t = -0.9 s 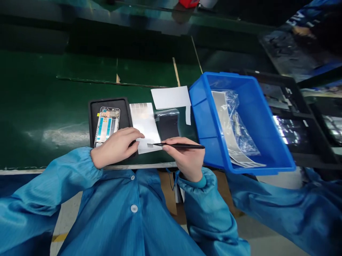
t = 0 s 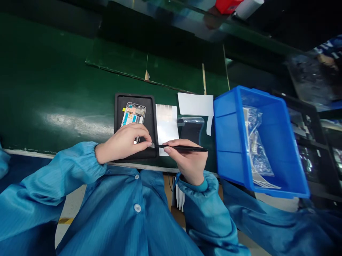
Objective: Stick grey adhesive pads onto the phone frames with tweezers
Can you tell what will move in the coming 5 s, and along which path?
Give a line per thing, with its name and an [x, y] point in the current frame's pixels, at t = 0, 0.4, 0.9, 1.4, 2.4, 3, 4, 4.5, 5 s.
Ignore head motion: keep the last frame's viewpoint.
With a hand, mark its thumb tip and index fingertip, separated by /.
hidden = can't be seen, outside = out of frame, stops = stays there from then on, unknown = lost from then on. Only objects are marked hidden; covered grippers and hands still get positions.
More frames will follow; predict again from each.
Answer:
black tweezers: [183, 148] [173, 133] [152, 117] [151, 117] [151, 117] [166, 124] [232, 142] [232, 138] [229, 137]
clear film with black adhesive strips: [191, 131] [191, 131] [191, 131] [191, 131] [191, 131] [191, 131] [191, 135] [192, 137] [191, 138]
small grey adhesive pad: [152, 146] [145, 131] [132, 120] [131, 120] [131, 120] [132, 120] hidden hidden hidden
left hand: [150, 142]/[150, 142] [131, 147]/[130, 143] [124, 128]/[125, 123] [123, 127]/[124, 120] [124, 128]/[127, 120] [125, 130]/[133, 122] [195, 124]/[197, 118] [201, 128]/[197, 126] [199, 129]/[195, 128]
right hand: [164, 147]/[168, 144] [156, 130]/[159, 130] [138, 117]/[142, 118] [137, 117]/[141, 118] [138, 117]/[141, 119] [151, 122]/[154, 122] [221, 136]/[224, 135] [218, 134]/[223, 132] [215, 133]/[219, 132]

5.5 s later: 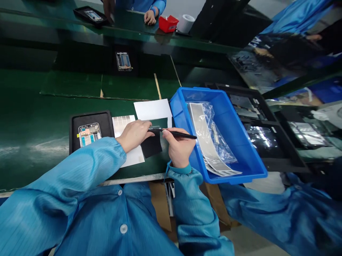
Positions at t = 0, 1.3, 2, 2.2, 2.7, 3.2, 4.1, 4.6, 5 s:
black tweezers: [177, 134] [102, 124] [103, 124] [105, 123] [135, 140] [135, 146] [138, 146] [153, 154] [175, 151]
black tray with phone frame: [91, 134] [91, 134] [91, 134] [91, 134] [88, 143] [14, 139] outside hidden hidden
black tray with phone frame: [124, 61] [124, 61] [124, 61] [124, 61] [124, 61] [124, 61] [117, 63] [104, 102] [89, 146]
left hand: [153, 133]/[149, 128] [82, 137]/[88, 131] [83, 137]/[88, 132] [86, 140]/[89, 134] [75, 143]/[71, 148] [24, 110]/[20, 114] [110, 72]/[106, 72] unknown
right hand: [163, 130]/[167, 129] [89, 127]/[94, 128] [90, 128]/[95, 128] [93, 126]/[98, 125] [123, 140]/[127, 139] [125, 145]/[127, 145] [129, 145]/[129, 144] [142, 153]/[142, 150] [164, 149]/[165, 147]

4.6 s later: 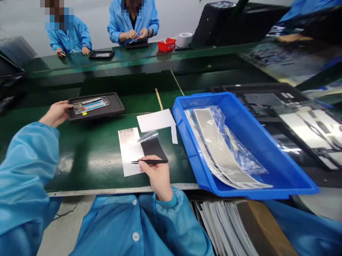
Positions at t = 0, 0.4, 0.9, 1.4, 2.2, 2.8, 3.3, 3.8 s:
black tweezers: [150, 161] [174, 159] [171, 149] [164, 147] [163, 146] [138, 141] [115, 140] [111, 137]
black tray with phone frame: [111, 120] [99, 157] [101, 146] [101, 146] [101, 146] [103, 154] [103, 155] [101, 152]
clear film with black adhesive strips: [152, 147] [152, 147] [152, 149] [153, 154] [156, 154] [172, 149] stops
right hand: [139, 161]/[141, 159] [161, 157]/[164, 155] [158, 148]/[161, 146] [153, 146]/[156, 143] [152, 144]/[156, 142] [128, 141]/[132, 140] [105, 142]/[110, 141] [101, 141]/[106, 142]

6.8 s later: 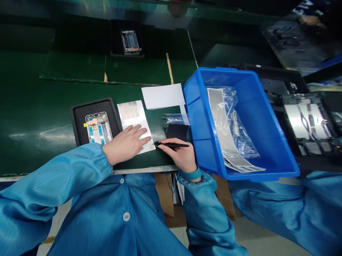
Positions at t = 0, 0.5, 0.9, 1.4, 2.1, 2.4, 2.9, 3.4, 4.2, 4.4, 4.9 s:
black tweezers: [173, 144] [173, 144] [173, 144] [172, 147] [129, 141] [118, 126] [111, 120] [111, 120] [112, 121] [114, 121] [118, 120]
small grey adhesive pad: [151, 146] [151, 146] [152, 146] [144, 150] [105, 149] [97, 133] [94, 127] [95, 127] stops
left hand: [143, 146]/[150, 138] [143, 146]/[150, 138] [143, 146]/[150, 138] [142, 149]/[143, 144] [98, 145]/[101, 144] [85, 133]/[89, 128] [89, 134]/[92, 126] [89, 134]/[92, 125] [90, 136]/[96, 128] [90, 136]/[97, 128] [87, 137]/[94, 130]
right hand: [160, 145]/[161, 142] [160, 145]/[161, 142] [160, 144]/[162, 142] [155, 148]/[160, 145] [114, 145]/[119, 142] [104, 129]/[110, 127] [97, 123]/[104, 123] [98, 123]/[104, 123] [98, 123]/[104, 123] [99, 123]/[106, 122] [105, 122]/[111, 121]

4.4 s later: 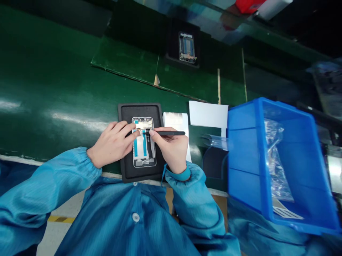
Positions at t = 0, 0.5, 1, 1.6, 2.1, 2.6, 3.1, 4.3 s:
black tweezers: [166, 133] [170, 133] [191, 133] [195, 132] [196, 130] [195, 129] [178, 137] [204, 141]
black tray with phone frame: [143, 142] [143, 142] [125, 137] [79, 122] hidden hidden hidden hidden
black tray with phone frame: [186, 47] [186, 47] [186, 47] [186, 47] [186, 38] [136, 42] [118, 117] [136, 121]
white backing sheet with grey pads: [177, 125] [177, 125] [168, 145] [168, 148] [168, 148] [168, 148] [167, 148] [169, 153]
left hand: [132, 141]/[139, 133] [129, 141]/[136, 135] [100, 120]/[94, 129] [169, 75]/[164, 68] [191, 67]/[187, 60] [120, 46]/[112, 38] [111, 84]/[114, 77] [174, 134]/[175, 132]
right hand: [150, 131]/[154, 131] [158, 132]/[159, 130] [181, 131]/[178, 128] [190, 128]/[188, 128] [195, 127]/[190, 128] [191, 126]/[187, 121] [170, 153]/[172, 135] [191, 140]/[191, 138]

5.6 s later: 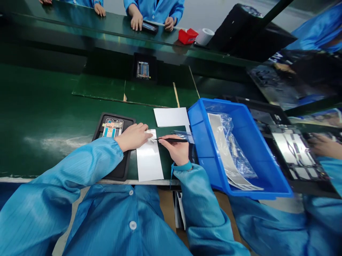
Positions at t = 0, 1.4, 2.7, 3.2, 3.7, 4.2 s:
black tweezers: [172, 139] [142, 137] [131, 136] stops
black tray with phone frame: [113, 131] [114, 142] [118, 149] stops
small grey adhesive pad: [152, 139] [123, 140] [114, 142] stops
left hand: [147, 138]/[151, 135] [110, 159]/[112, 155] [111, 162]/[113, 154] [106, 154]/[108, 144] stops
right hand: [160, 139]/[162, 139] [129, 137]/[133, 137] [117, 137]/[121, 137] stops

